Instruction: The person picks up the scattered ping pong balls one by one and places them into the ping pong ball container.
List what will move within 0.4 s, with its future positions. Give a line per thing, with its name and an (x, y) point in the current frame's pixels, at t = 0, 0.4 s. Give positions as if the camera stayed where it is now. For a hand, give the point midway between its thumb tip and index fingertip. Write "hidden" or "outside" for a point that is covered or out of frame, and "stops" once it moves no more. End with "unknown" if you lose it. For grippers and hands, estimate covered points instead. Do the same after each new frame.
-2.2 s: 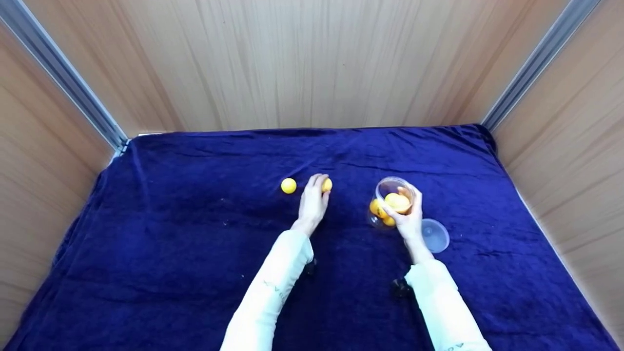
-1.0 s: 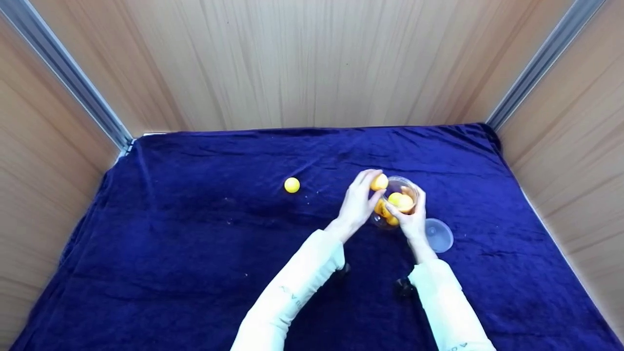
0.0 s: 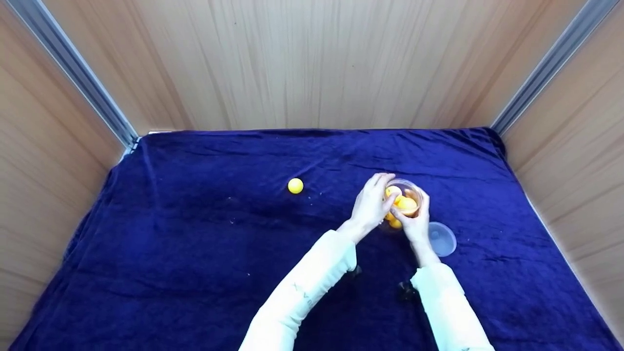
left hand: (392, 184) (378, 179)

